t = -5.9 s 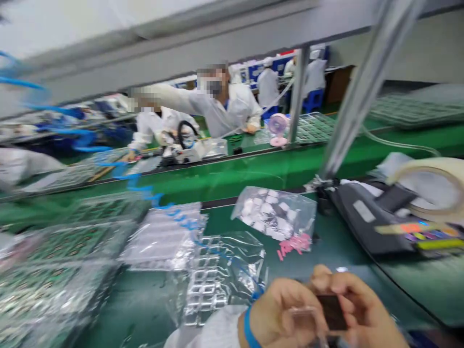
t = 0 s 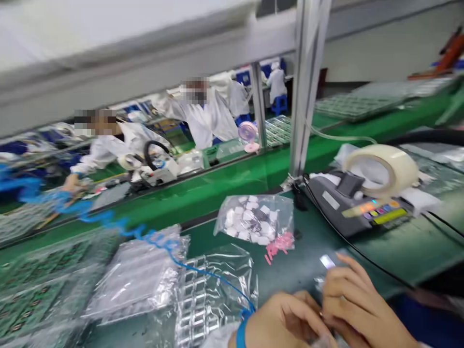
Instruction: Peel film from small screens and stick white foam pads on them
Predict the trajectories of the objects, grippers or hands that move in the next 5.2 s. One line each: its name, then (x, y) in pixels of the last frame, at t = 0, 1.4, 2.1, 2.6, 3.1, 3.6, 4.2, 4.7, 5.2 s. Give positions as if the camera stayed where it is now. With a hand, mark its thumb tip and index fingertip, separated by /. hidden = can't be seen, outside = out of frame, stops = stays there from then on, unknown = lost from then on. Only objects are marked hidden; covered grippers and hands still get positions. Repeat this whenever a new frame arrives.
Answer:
small dark screen: hidden hidden (325, 302) (321, 316) (323, 313) (271, 274) (276, 284) (298, 297) (310, 303)
clear plastic screen frame: hidden hidden (317, 334) (319, 319) (322, 314) (271, 275) (276, 285) (297, 298) (318, 319)
small pink strip: hidden hidden hidden hidden hidden hidden (297, 265) outside (317, 307)
left hand: outside (315, 338)/(328, 332) (305, 326)/(330, 323) (306, 312)/(322, 301) (312, 310)/(322, 294) (260, 269)/(272, 261) (264, 279)/(276, 269) (283, 295)/(299, 277) (309, 309)/(326, 297)
right hand: (333, 315)/(332, 330) (347, 320)/(351, 346) (340, 333)/(326, 287) (343, 341)/(323, 297) (341, 330)/(319, 293) (299, 270)/(294, 261) (297, 261)/(301, 268) (354, 337)/outside (336, 294)/(329, 310)

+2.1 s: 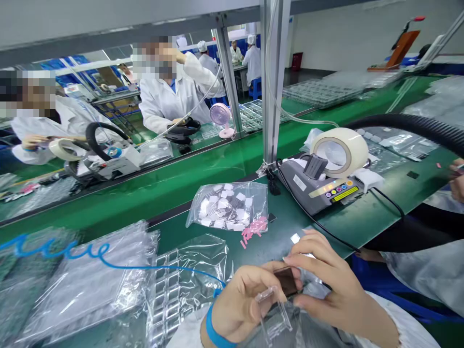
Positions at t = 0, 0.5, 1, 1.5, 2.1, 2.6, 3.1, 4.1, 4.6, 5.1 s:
small dark screen: (286, 281) (282, 295) (284, 291) (239, 261) (242, 271) (262, 281) (273, 284) (282, 296) (261, 276) (258, 269)
clear plastic screen frame: (274, 316) (280, 298) (283, 292) (239, 262) (242, 272) (261, 282) (279, 298) (283, 298) (261, 278) (259, 270)
small pink strip: hidden hidden hidden hidden (268, 246) (311, 328) (278, 288) (277, 280) (257, 265) (254, 258)
left hand: (263, 312)/(288, 301) (268, 294)/(284, 279) (274, 290)/(285, 272) (227, 259)/(241, 249) (230, 269)/(244, 256) (246, 283)/(264, 261) (270, 291)/(288, 275) (270, 285)/(290, 284) (250, 271)/(265, 264) (245, 262)/(259, 255)
right hand: (297, 306)/(288, 267) (299, 314)/(285, 277) (298, 304)/(281, 273) (269, 251)/(266, 244) (268, 243)/(272, 248) (307, 311)/(302, 326) (295, 273)/(289, 287) (276, 241)/(275, 248) (247, 206)/(244, 199) (245, 206)/(246, 202)

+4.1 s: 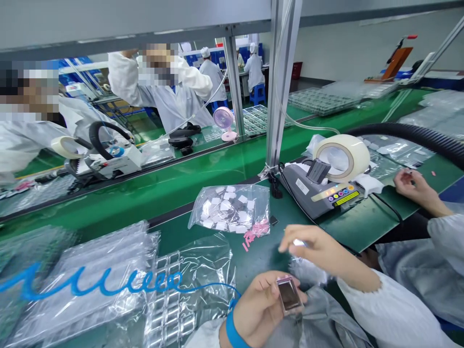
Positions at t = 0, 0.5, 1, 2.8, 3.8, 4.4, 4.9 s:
small dark screen: (289, 295) (268, 276) (265, 268) (267, 255) (286, 261) (284, 258) (303, 277)
clear plastic screen frame: (290, 298) (268, 277) (265, 270) (267, 257) (287, 262) (285, 260) (304, 279)
small pink strip: (284, 279) (264, 264) (261, 258) (264, 246) (283, 250) (283, 248) hidden
white foam pad: hidden hidden hidden (280, 246) (311, 239) (325, 230) (314, 265)
left hand: (278, 284)/(297, 284) (257, 270)/(271, 264) (252, 262)/(264, 255) (256, 248)/(276, 243) (276, 250)/(298, 255) (275, 247)/(294, 253) (294, 256)/(319, 281)
right hand: (281, 242)/(280, 249) (249, 208)/(247, 201) (248, 208)/(249, 204) unknown

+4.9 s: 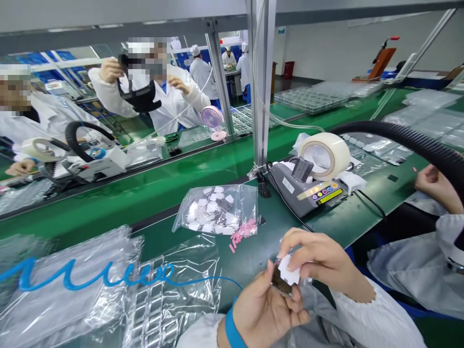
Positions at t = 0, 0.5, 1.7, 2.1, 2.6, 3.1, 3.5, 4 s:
small dark screen: (281, 281) hidden hidden hidden hidden (295, 267) (293, 269) (280, 261)
clear plastic screen frame: (281, 284) hidden hidden hidden (303, 269) (295, 269) (293, 272) (280, 264)
white foam pad: (289, 270) (284, 294) (277, 282) (290, 297) (299, 269) hidden hidden hidden
left hand: (272, 260)/(297, 285) (280, 265)/(294, 299) (277, 265)/(287, 283) (283, 276)/(311, 285) (308, 287)/(306, 274) (291, 262)/(286, 268) (286, 265)/(289, 270) (274, 257)/(274, 265)
right hand: (304, 277)/(286, 274) (298, 299)/(287, 302) unknown

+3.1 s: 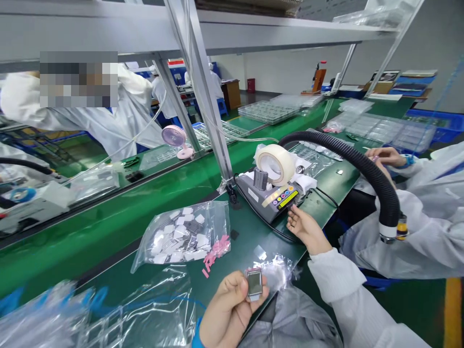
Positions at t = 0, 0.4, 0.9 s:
small dark screen: (254, 283) (252, 287) (241, 281)
clear plastic screen frame: (254, 286) (252, 290) (241, 285)
left hand: (249, 280)/(248, 286) (244, 284)/(249, 288) (234, 279)/(236, 287)
right hand: (293, 203)/(289, 208) (278, 260)/(285, 272) (247, 273)/(254, 286)

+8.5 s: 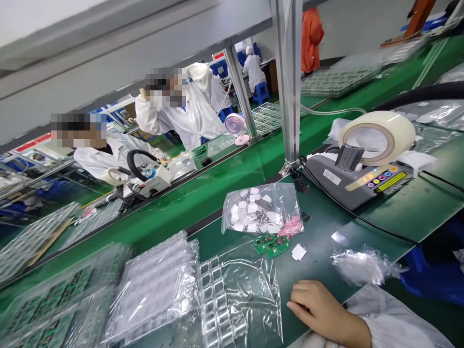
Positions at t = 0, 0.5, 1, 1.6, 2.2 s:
bunch of green circuit boards: hidden hidden (156, 268) (262, 234) (264, 230)

